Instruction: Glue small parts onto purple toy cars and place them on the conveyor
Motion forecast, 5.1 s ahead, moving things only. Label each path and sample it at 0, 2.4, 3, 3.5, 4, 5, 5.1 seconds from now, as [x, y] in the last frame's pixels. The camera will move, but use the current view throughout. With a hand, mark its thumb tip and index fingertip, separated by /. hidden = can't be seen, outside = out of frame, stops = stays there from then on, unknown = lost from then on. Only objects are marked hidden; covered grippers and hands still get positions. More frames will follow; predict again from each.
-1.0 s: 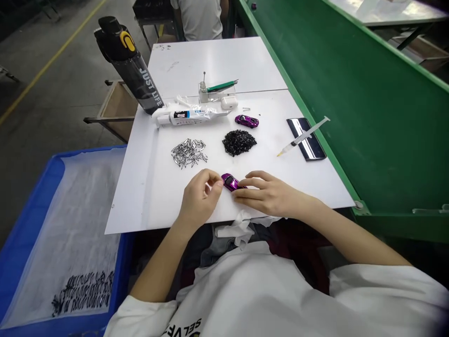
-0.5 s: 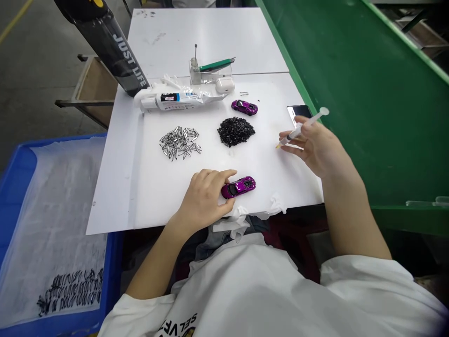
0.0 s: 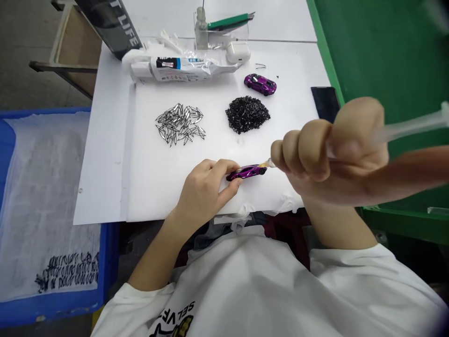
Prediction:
glue syringe: [344, 145] [307, 176] [309, 179] hidden hidden [344, 119] [344, 119]

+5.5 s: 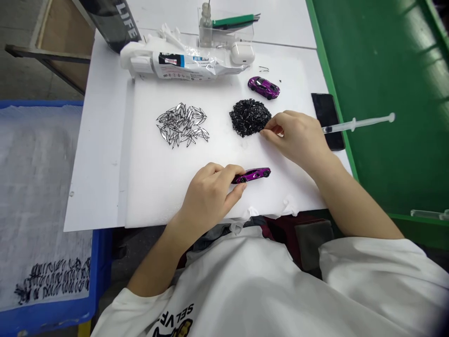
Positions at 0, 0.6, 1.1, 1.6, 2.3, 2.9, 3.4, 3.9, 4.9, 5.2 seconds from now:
purple toy car: [250, 175] [251, 175] [252, 174] [251, 175] [252, 175] [250, 175] [252, 184] stops
tiny black part: hidden [269, 132] [265, 132] [259, 173] [248, 180] [251, 178] hidden hidden hidden hidden
small silver window part: hidden hidden hidden hidden hidden hidden hidden [204, 130] [264, 241] [258, 241]
white wiping cloth: [239, 222] [239, 222] [239, 222] [239, 222] [239, 222] [239, 222] [239, 222] [239, 222] [237, 240] [244, 236]
left hand: [242, 184]/[244, 174] [242, 183]/[243, 175] [242, 183]/[243, 175] [243, 183]/[244, 175] [243, 183]/[243, 175] [243, 183]/[243, 175] [240, 195]/[246, 185] [228, 241]/[231, 244] [237, 228]/[242, 242] [261, 255]/[250, 242]
right hand: [266, 131]/[266, 133] [277, 130]/[276, 134] [268, 132]/[265, 134] [263, 166]/[263, 170] [250, 181]/[251, 184] [257, 178]/[254, 180] [238, 144]/[228, 145] [211, 129]/[209, 132] [272, 241]/[265, 238] [264, 241]/[264, 244]

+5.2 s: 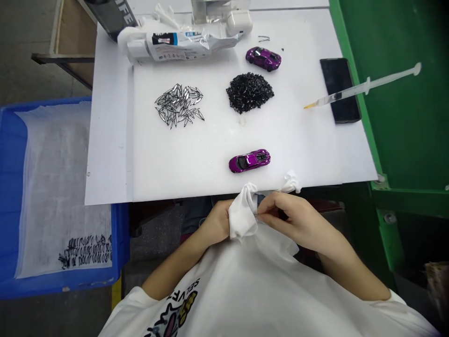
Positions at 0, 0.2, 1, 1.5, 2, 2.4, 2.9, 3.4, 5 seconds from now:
small silver window part: [255, 214] [255, 211] [267, 210] [264, 145] [256, 152] [257, 151] [253, 155] [254, 155] hidden
white wiping cloth: [243, 213] [243, 210] [245, 209] [240, 199] stops
left hand: [258, 228]/[249, 218] [258, 224]/[245, 220] [257, 218]/[246, 218] [232, 182]/[237, 167] [244, 169]/[244, 145] [249, 154]/[252, 150] [238, 162]/[244, 158] [239, 162]/[247, 158] [238, 174]/[246, 150]
right hand: [261, 214]/[261, 217] [262, 211]/[258, 211] [282, 207]/[278, 209] [273, 144]/[272, 144] [266, 150]/[262, 151] [265, 149]/[262, 150] [275, 138]/[263, 141] [274, 141]/[262, 142] [278, 143]/[267, 148]

